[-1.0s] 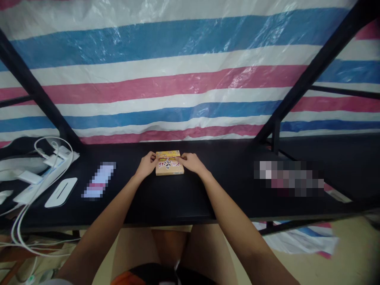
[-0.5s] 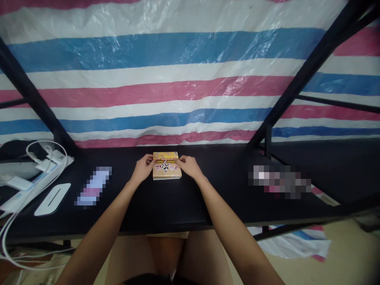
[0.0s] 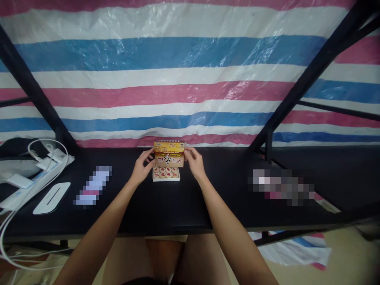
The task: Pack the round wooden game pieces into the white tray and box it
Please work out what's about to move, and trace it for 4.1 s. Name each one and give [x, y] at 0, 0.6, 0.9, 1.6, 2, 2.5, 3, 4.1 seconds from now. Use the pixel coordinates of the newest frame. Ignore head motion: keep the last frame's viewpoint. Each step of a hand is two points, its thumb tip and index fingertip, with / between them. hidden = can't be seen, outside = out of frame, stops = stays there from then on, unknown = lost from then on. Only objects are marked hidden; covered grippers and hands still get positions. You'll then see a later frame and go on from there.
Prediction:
left hand: [155, 160]/[155, 149] [154, 157]/[156, 153] [155, 159]/[153, 153] [158, 166]/[160, 162] [156, 166]/[158, 159] [156, 166]/[158, 161] [154, 166]/[157, 160] [153, 163]/[155, 159]
right hand: [184, 152]/[182, 150] [178, 157]/[176, 151] [179, 158]/[178, 155] [183, 160]/[180, 158] [181, 162]/[174, 159] [177, 163]/[176, 161] [178, 163]/[174, 162] [173, 165]/[172, 162]

